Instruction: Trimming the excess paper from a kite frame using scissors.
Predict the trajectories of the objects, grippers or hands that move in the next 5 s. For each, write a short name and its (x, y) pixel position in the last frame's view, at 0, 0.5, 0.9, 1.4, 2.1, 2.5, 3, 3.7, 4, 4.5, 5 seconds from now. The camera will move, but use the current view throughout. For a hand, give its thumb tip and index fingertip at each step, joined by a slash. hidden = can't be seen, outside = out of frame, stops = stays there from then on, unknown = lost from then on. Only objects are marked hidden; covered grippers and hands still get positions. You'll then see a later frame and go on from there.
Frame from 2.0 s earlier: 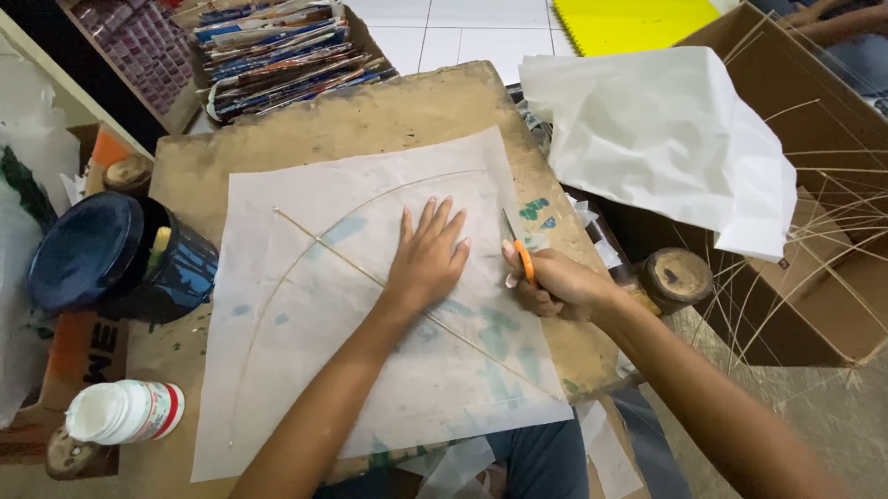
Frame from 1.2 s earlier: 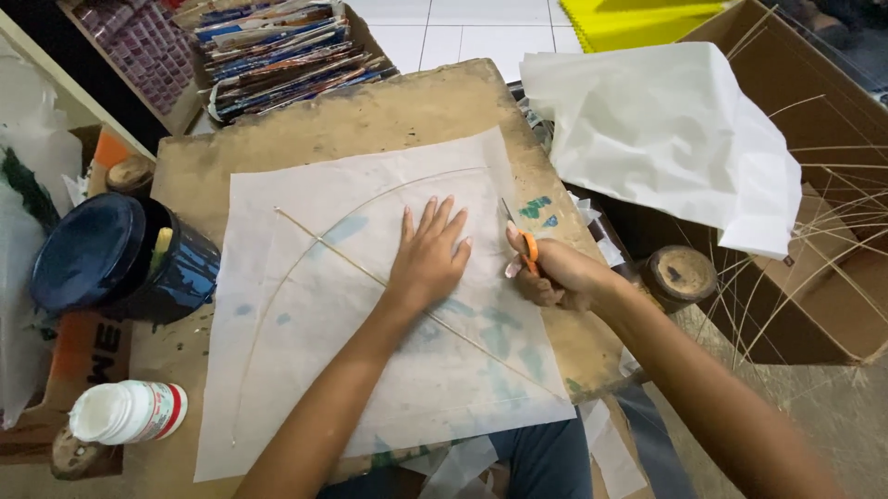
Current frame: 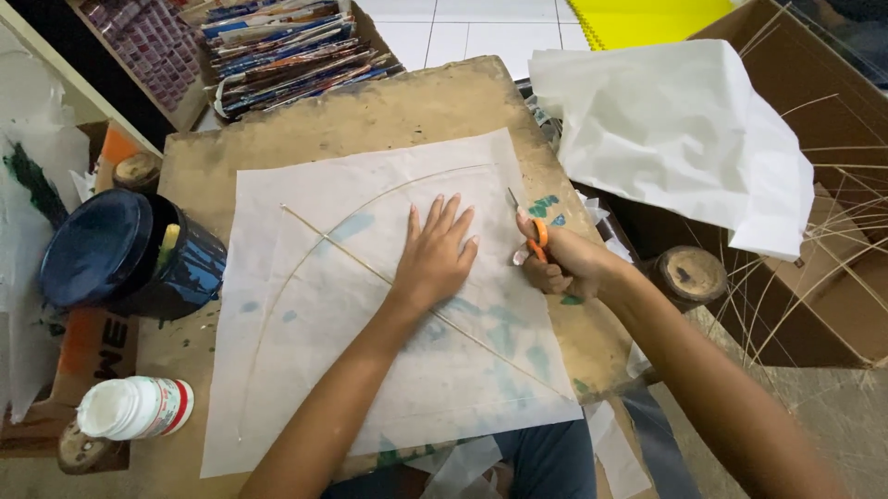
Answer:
right hand: (511, 213)/(534, 260) (516, 215)/(551, 263) (513, 215)/(548, 256) (514, 211)/(539, 258) (517, 203)/(532, 252) (511, 207)/(534, 250) (509, 203)/(534, 247) (512, 194)/(532, 244) (509, 198)/(525, 242) (511, 200)/(528, 244) (508, 193)/(543, 240)

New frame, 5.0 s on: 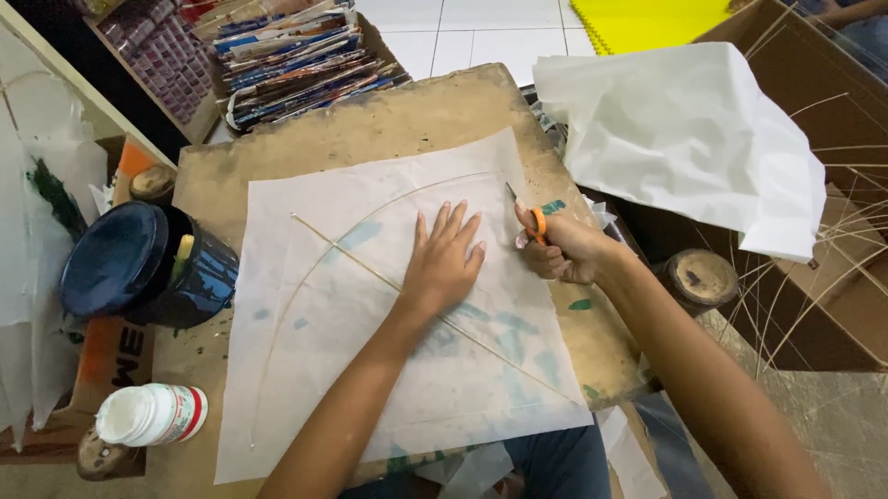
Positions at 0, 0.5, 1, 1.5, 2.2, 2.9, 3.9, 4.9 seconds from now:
orange-handled scissors: (530, 219) (528, 219) (526, 217) (524, 214) (524, 212) (523, 207) (522, 201) (523, 195)
left hand: (484, 243)/(480, 217) (483, 244)/(480, 217) (483, 244)/(480, 218) (483, 244)/(480, 218) (483, 244)/(480, 218) (483, 244)/(479, 218) (482, 243)/(479, 218) (460, 234)/(458, 213)
right hand: (514, 198)/(550, 244) (515, 201)/(546, 247) (511, 197)/(544, 244) (509, 194)/(543, 241) (514, 194)/(536, 240) (519, 181)/(540, 237) (522, 173)/(542, 231) (524, 165)/(543, 224)

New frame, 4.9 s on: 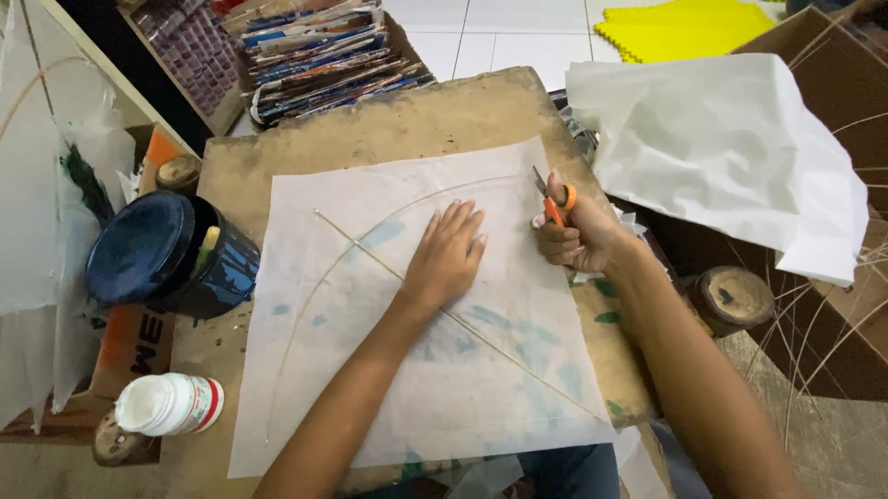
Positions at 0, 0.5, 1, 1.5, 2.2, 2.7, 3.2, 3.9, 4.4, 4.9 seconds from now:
orange-handled scissors: (554, 200) (555, 200) (555, 195) (555, 192) (555, 187) (554, 188) (551, 185) (551, 178) stops
right hand: (556, 168)/(572, 230) (556, 169)/(575, 227) (554, 165)/(571, 221) (552, 164)/(576, 219) (555, 161)/(578, 215) (551, 160)/(578, 212) (550, 161)/(579, 211) (551, 150)/(565, 203) (547, 150)/(577, 202) (543, 159)/(569, 203)

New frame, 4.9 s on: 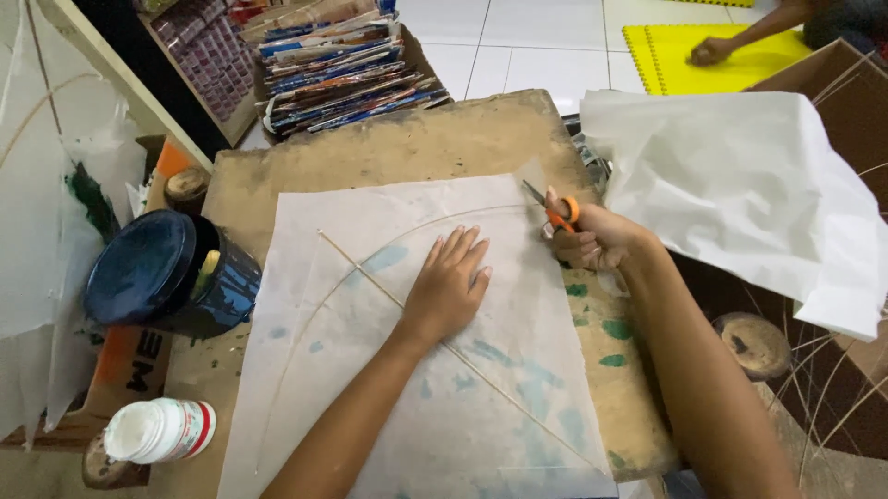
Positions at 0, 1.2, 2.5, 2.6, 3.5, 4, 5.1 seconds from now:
orange-handled scissors: (554, 209) (604, 250) (610, 306) (610, 304) (633, 344) (629, 438) outside
white kite paper with bamboo frame: (412, 334) (431, 337) (453, 351) (454, 351) (427, 329) (427, 357) (424, 427)
left hand: (489, 267)/(487, 242) (499, 320)/(467, 274) (503, 355)/(482, 295) (500, 358)/(483, 297) (516, 369)/(509, 314) (509, 405)/(506, 345) (510, 433)/(513, 381)
right hand: (550, 189)/(576, 236) (593, 258)/(606, 287) (595, 300)/(615, 342) (593, 299)/(615, 339) (635, 331)/(644, 386) (626, 439)/(651, 480) outside

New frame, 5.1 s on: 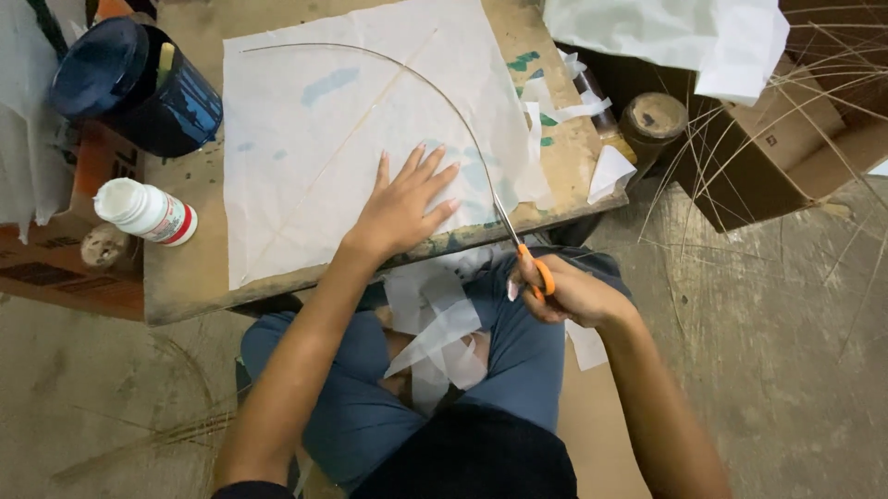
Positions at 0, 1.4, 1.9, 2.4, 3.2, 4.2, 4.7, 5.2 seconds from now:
right hand: (516, 252)/(528, 294) (511, 271)/(523, 307) (511, 269)/(514, 309) (509, 265)/(510, 310) (513, 272)/(519, 317) (504, 280)/(508, 314) (501, 277)/(505, 312) (498, 274)/(514, 312)

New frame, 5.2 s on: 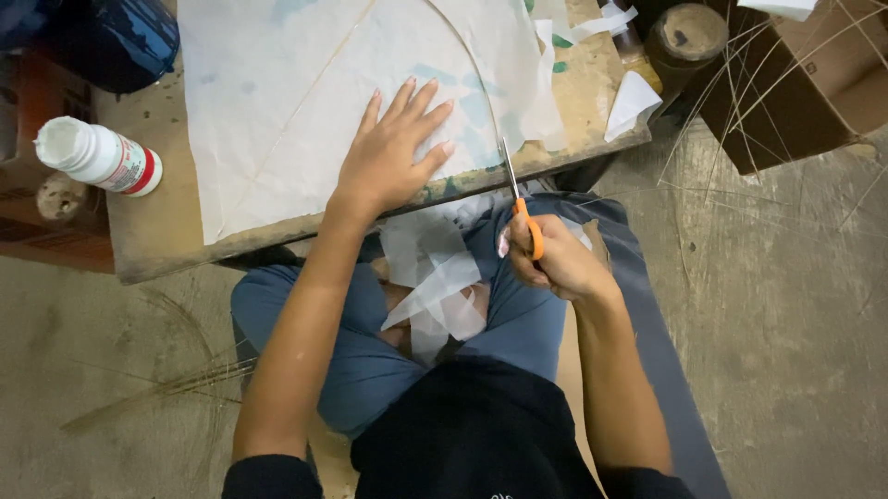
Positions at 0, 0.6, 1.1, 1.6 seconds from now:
right hand: (507, 221)/(523, 261) (513, 201)/(514, 249) (517, 194)/(503, 248) (508, 192)/(539, 261)

